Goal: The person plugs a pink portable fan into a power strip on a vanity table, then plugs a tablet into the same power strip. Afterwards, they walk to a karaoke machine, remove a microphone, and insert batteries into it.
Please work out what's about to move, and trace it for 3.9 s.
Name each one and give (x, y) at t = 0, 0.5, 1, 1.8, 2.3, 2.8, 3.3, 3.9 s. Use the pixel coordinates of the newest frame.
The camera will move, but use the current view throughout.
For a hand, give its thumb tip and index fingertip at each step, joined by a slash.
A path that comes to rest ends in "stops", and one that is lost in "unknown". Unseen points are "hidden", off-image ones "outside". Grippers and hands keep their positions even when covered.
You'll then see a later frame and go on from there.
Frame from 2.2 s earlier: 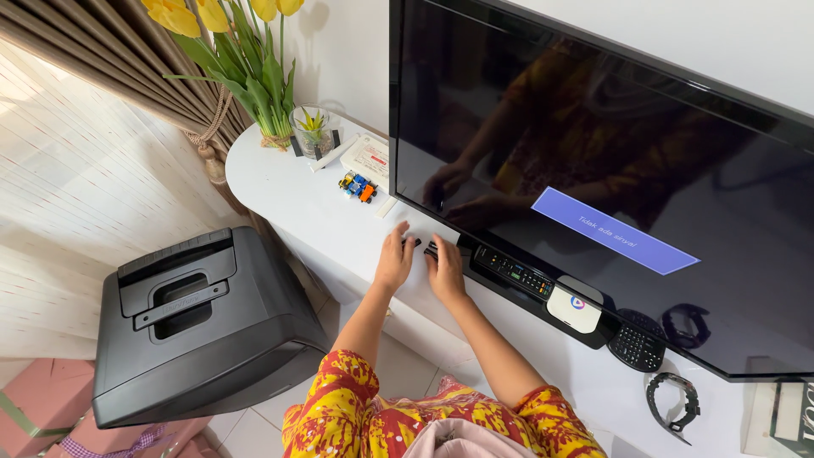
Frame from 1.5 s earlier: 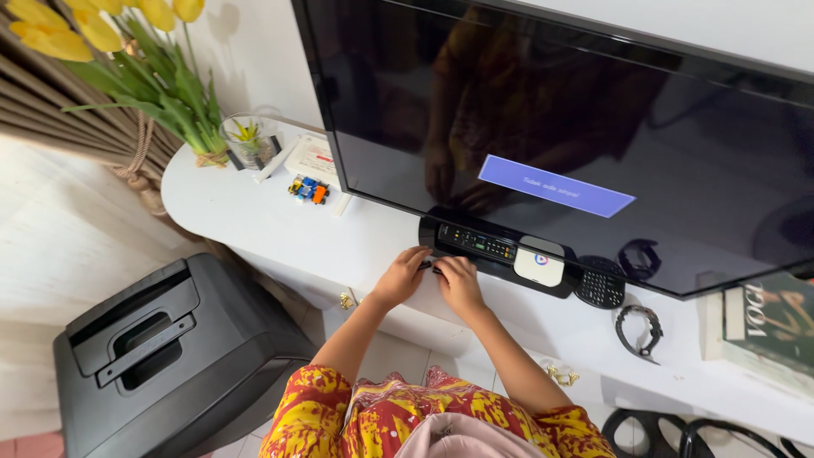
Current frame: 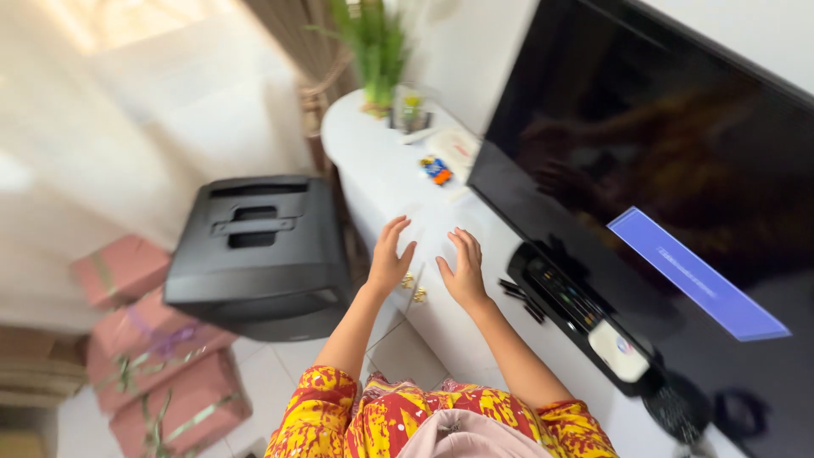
left hand: (414, 244)/(409, 221) (266, 274)/(250, 262) (234, 288)/(214, 261) (233, 290)/(214, 253) (231, 290)/(213, 252) (229, 289)/(213, 251) (231, 290)/(215, 251) (201, 192)/(169, 176)
right hand: (439, 260)/(449, 234) (326, 266)/(324, 239) (272, 243)/(270, 216) (280, 238)/(272, 222) (283, 193)/(281, 183) (241, 224)/(232, 207) (241, 219)/(234, 210) (177, 140)/(164, 121)

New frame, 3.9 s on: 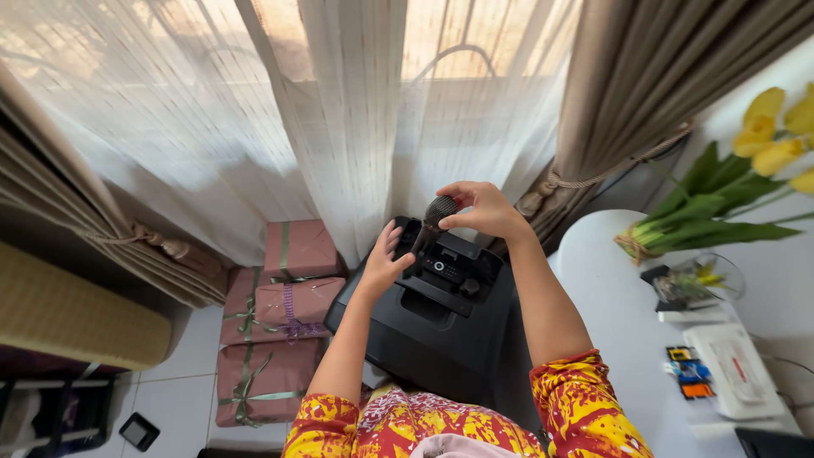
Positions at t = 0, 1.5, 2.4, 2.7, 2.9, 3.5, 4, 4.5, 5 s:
wireless microphone: (430, 225) (460, 375) (576, 454) outside outside outside outside outside outside
gray microphone battery cover: hidden (474, 415) outside outside outside outside outside outside outside
left hand: (415, 257)/(391, 220) (474, 354)/(465, 360) (604, 444)/(591, 442) outside outside (640, 443)/(650, 446) outside outside outside
right hand: (442, 225)/(436, 194) (495, 427)/(500, 407) outside outside outside outside outside outside outside

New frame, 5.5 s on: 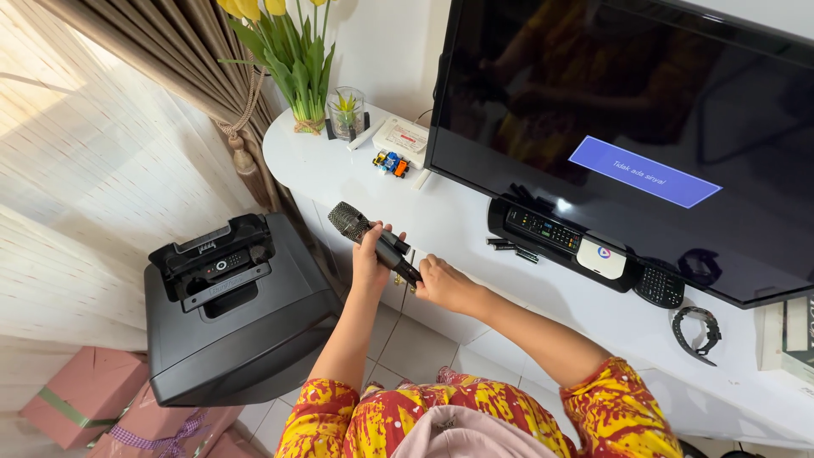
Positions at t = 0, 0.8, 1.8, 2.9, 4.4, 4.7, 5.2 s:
wireless microphone: (378, 246) (366, 250) (384, 260) (379, 257) (393, 258) (403, 258) (427, 252)
gray microphone battery cover: (393, 242) (379, 246) (395, 252) (390, 249) (403, 251) (414, 252) (439, 245)
black AA battery: hidden hidden hidden (424, 265) hidden hidden (553, 275)
black AA battery: hidden hidden hidden hidden hidden (437, 291) (564, 287)
left hand: (379, 227)/(377, 226) (365, 233)/(362, 232) (380, 236)/(378, 234) (372, 235)/(370, 235) (392, 237)/(389, 233) (405, 237)/(403, 232) (428, 230)/(425, 228)
right hand: (418, 285)/(430, 277) (405, 291)/(417, 283) (428, 295)/(441, 294) (402, 271)/(412, 272) (430, 295)/(438, 288) (445, 298)/(453, 300) (549, 287)/(557, 288)

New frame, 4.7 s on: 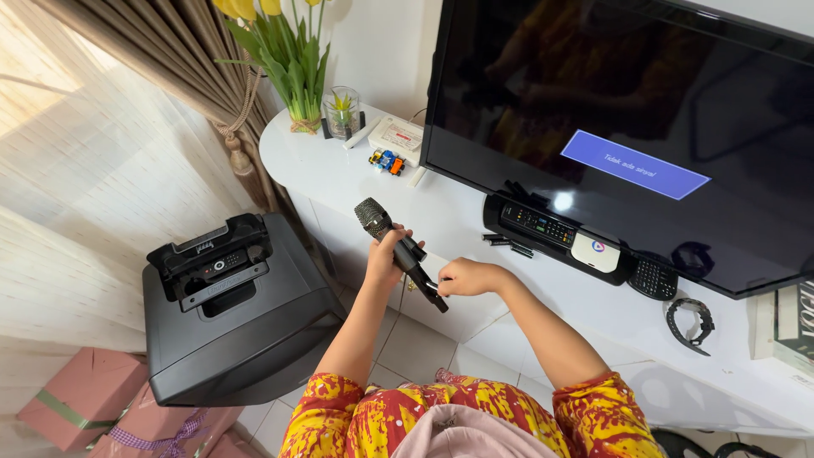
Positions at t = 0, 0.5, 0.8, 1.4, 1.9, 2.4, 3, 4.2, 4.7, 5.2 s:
wireless microphone: (399, 253) (423, 246) (445, 247) (444, 245) (443, 247) (438, 250) (417, 251) (404, 251) stops
gray microphone battery cover: (411, 247) (435, 239) (456, 242) (455, 240) (454, 242) (449, 242) (427, 242) (413, 227) stops
black AA battery: hidden (549, 267) (577, 275) stops
black AA battery: (434, 285) (561, 279) (576, 281) (606, 285) stops
black AA battery: (521, 252) (521, 252) (521, 252) (521, 252) (521, 252) (521, 252) (515, 253) (486, 255) (481, 256) (488, 259)
left hand: (401, 232)/(399, 228) (424, 225)/(421, 223) (445, 226)/(442, 226) (445, 225)/(441, 224) (443, 228)/(438, 226) (437, 227)/(432, 227) (413, 229)/(408, 229) (386, 230)/(389, 227) stops
right hand: (442, 291)/(450, 294) (545, 281)/(553, 281) (574, 288)/(582, 284) (601, 295)/(602, 281) (596, 292)/(600, 281) (546, 271)/(549, 259) (514, 260)/(517, 258) (493, 254)/(488, 236) (488, 256)/(483, 237) (495, 259)/(489, 238)

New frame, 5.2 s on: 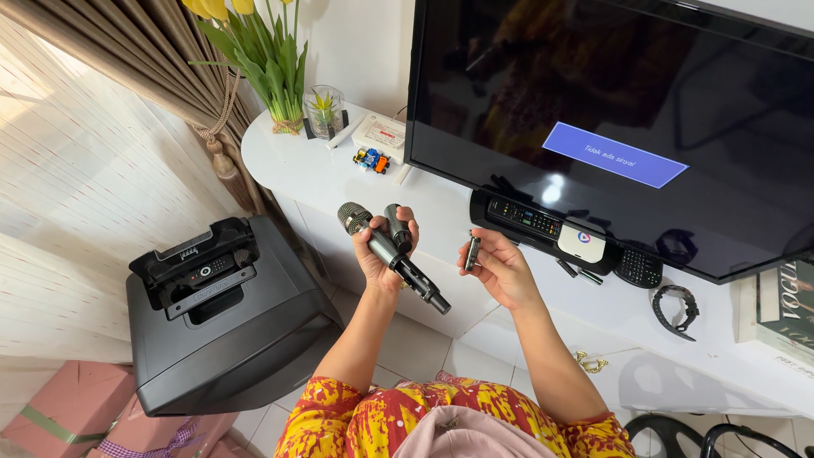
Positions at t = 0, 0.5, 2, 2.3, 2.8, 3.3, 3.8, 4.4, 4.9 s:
black AA battery: (473, 253) (475, 257) (453, 264) (451, 265) (433, 264) (427, 265) (429, 267) hidden hidden
left hand: (370, 230)/(375, 227) (369, 229)/(373, 227) (376, 232)/(376, 229) (375, 236)/(374, 231) (384, 228)/(379, 224) (387, 231)/(380, 226) stops
right hand: (481, 253)/(474, 232) (482, 258)/(475, 237) (462, 265)/(463, 250) (463, 266)/(464, 251) (439, 273)/(447, 262) (427, 274)/(430, 266) (433, 276)/(431, 269) (432, 268)/(441, 271) (468, 251)/(472, 247)

